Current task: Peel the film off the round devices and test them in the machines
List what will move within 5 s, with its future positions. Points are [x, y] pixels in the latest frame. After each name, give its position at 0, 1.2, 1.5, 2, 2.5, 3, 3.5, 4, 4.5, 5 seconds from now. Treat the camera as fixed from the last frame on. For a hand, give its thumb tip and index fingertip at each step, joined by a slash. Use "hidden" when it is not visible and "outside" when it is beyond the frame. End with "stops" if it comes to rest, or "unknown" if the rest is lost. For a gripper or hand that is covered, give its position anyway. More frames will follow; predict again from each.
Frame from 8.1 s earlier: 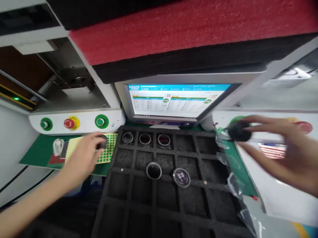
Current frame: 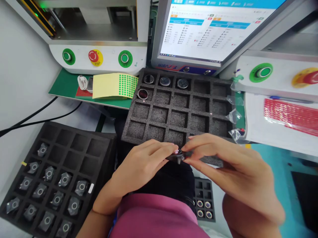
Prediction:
round black smartwatch body: [178, 155] [179, 151] [158, 132] [197, 142] [208, 156] [199, 153] [202, 81] [203, 82] stops
round black smartwatch body: [143, 95] [143, 95] [143, 95] [143, 95] [143, 95] [143, 95] [143, 95] [143, 95] [143, 90] [167, 105]
clear protective film: [236, 136] [236, 136] [236, 136] [250, 149] [208, 160] [200, 153] hidden hidden hidden hidden
left hand: [169, 156]/[177, 151] [174, 156]/[185, 149] [167, 134]/[164, 132] [213, 143]/[200, 146] [210, 141]/[212, 157] [215, 157]/[203, 154] [202, 84]/[199, 83] [216, 82]/[203, 82] [145, 94]/[140, 88] [171, 95]/[167, 98]
right hand: [187, 157]/[190, 162] [197, 154]/[191, 157] [261, 152]/[277, 156] [271, 148]/[303, 141] [220, 151]/[226, 130] [222, 146]/[250, 120] [263, 142]/[283, 132] [283, 146]/[299, 139] [257, 140]/[265, 134] [224, 145]/[240, 134]

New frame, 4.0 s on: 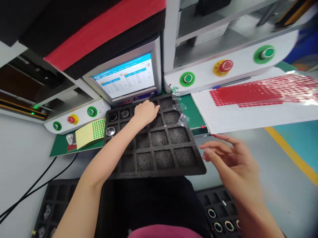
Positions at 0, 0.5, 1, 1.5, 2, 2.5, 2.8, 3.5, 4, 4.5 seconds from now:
round black smartwatch body: [111, 132] [111, 132] [109, 149] [130, 190] [133, 192] [132, 193] [133, 193] [130, 175] [141, 174] [138, 175]
clear protective film: [183, 120] [183, 120] [183, 120] [183, 120] [183, 120] [183, 120] [183, 120] [181, 122] [150, 177] [143, 174]
left hand: [155, 107]/[151, 109] [114, 134]/[109, 131] [105, 145]/[113, 141] [134, 194]/[135, 186] [128, 195]/[136, 187] [129, 195]/[137, 186] [130, 194]/[139, 187] [130, 174]/[131, 170] [139, 171]/[147, 175] [142, 181]/[148, 177]
right hand: [205, 149]/[214, 138] [184, 151]/[192, 142] [157, 166]/[160, 154] [143, 189]/[137, 177] [143, 193]/[131, 188] [144, 193]/[126, 178] [143, 188]/[131, 188] [182, 119]/[195, 107] [147, 175]/[156, 143] [141, 173]/[146, 146]

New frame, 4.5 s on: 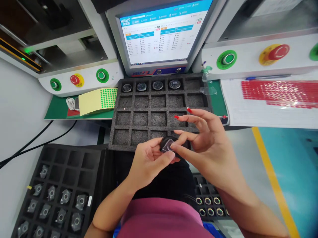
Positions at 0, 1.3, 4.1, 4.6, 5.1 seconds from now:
round black smartwatch body: [169, 145] [195, 74] hidden hidden [193, 81]
round black smartwatch body: [37, 189] [37, 189] [37, 189] [23, 204] [2, 206]
round black smartwatch body: [44, 171] hidden [47, 175] [30, 185] outside
left hand: [180, 150]/[177, 149] [191, 76]/[188, 80] [51, 173]/[49, 179] [44, 191]/[40, 199] [13, 189]/[13, 205]
right hand: [171, 144]/[189, 114] [248, 134]/[275, 128] unknown

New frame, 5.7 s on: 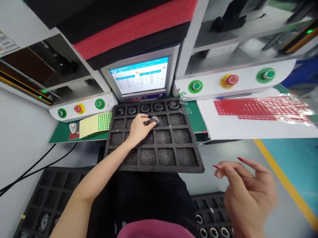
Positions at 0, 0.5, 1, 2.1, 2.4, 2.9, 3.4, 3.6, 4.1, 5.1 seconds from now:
round black smartwatch body: [155, 121] [158, 121] [159, 118] [159, 118] [159, 118] [159, 118] [161, 119] [162, 119] [156, 160] [153, 198]
round black smartwatch body: [95, 157] [139, 124] hidden [136, 123] stops
clear protective film: [156, 120] [157, 120] [165, 111] [191, 124] stops
clear protective film: hidden [139, 123] [133, 122] [196, 134] [197, 135] [192, 138] stops
left hand: [155, 122]/[154, 123] [137, 123]/[140, 122] [133, 119]/[135, 122] [194, 131]/[194, 133] [192, 135]/[191, 139] [185, 134]/[182, 138] [160, 118]/[159, 117] [162, 120]/[160, 115] [159, 164]/[156, 160] [157, 205]/[156, 195]
right hand: [224, 164]/[240, 161] [160, 121]/[162, 114] [169, 108]/[176, 98] [199, 134]/[214, 126] [199, 134]/[213, 125] [197, 134]/[210, 126] [208, 137]/[209, 139] [200, 141]/[200, 141] [180, 161]/[180, 165] [155, 174]/[161, 166]

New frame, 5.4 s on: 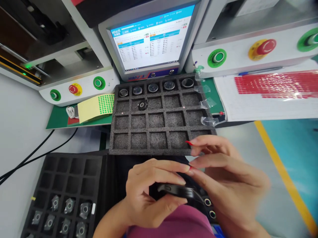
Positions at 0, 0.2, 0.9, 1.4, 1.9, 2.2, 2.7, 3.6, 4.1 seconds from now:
round black smartwatch body: [178, 190] [176, 186] [178, 150] [179, 150] [181, 149] [182, 149] [181, 150] [185, 157] [186, 161]
left hand: [191, 201]/[188, 189] [188, 194]/[185, 181] [173, 163]/[179, 140] [176, 166]/[180, 139] [177, 165]/[182, 138] [177, 166]/[183, 136] [179, 164]/[184, 140] [178, 164]/[185, 155] [178, 168]/[185, 154]
right hand: [182, 164]/[189, 167] [184, 160]/[189, 166] [179, 162]/[184, 167] [177, 160]/[183, 168] [177, 157]/[183, 166] [177, 156]/[184, 166] [177, 155]/[191, 163] [181, 157]/[175, 153] [177, 160]/[180, 162]

